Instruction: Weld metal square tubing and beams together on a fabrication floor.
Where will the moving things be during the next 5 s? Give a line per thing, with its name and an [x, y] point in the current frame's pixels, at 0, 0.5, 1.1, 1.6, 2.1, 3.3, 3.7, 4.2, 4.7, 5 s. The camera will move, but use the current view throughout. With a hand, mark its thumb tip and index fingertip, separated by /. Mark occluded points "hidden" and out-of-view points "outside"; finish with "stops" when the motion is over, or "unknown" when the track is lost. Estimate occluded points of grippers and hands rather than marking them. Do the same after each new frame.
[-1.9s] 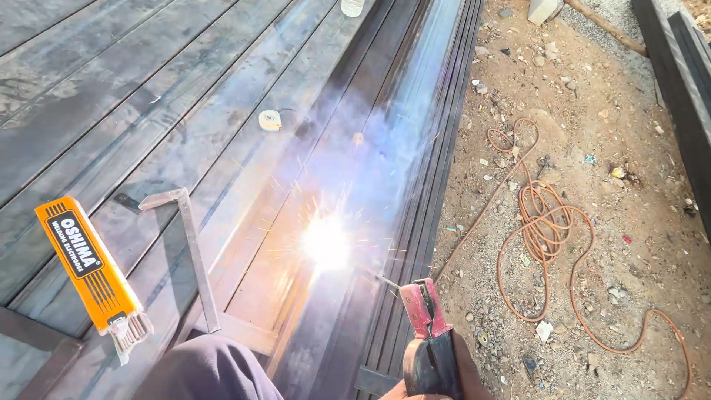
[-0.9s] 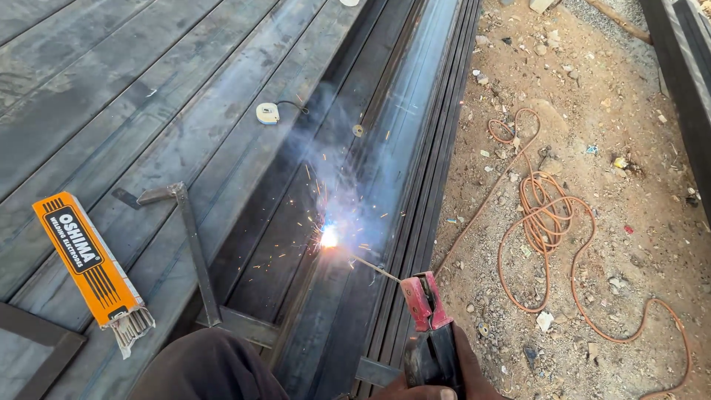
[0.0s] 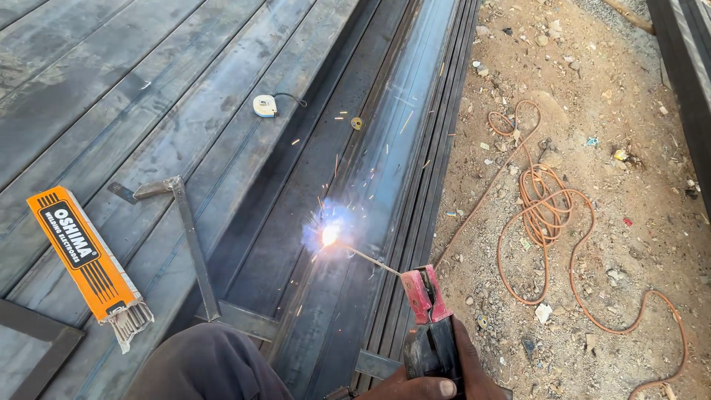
right hand: [445, 361]/[451, 318] [442, 364]/[450, 316] [442, 361]/[451, 314] [436, 366]/[453, 313] [431, 370]/[455, 313] [426, 375]/[457, 311] [433, 369]/[457, 309] [425, 376]/[457, 310] [416, 384]/[458, 307] [416, 382]/[458, 307]

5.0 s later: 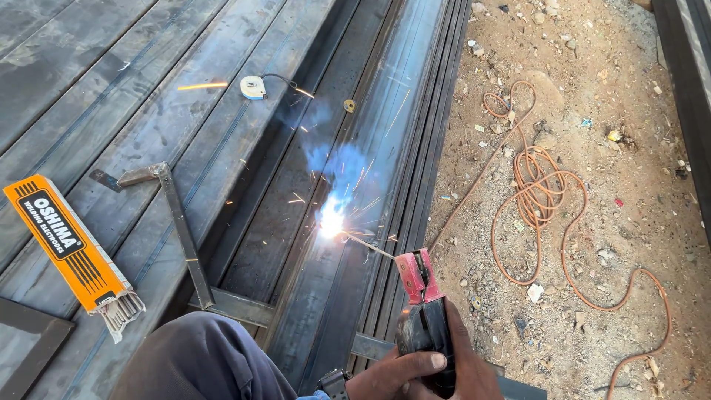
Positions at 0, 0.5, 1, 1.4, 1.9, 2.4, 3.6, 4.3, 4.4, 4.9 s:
left hand: [433, 354]/[434, 334] [434, 356]/[438, 338] [434, 356]/[437, 341] [435, 354]/[445, 338] [434, 352]/[436, 337] [433, 350]/[440, 335] [430, 349]/[443, 341] [431, 351]/[439, 334] [430, 351]/[440, 337] [428, 346]/[441, 353]

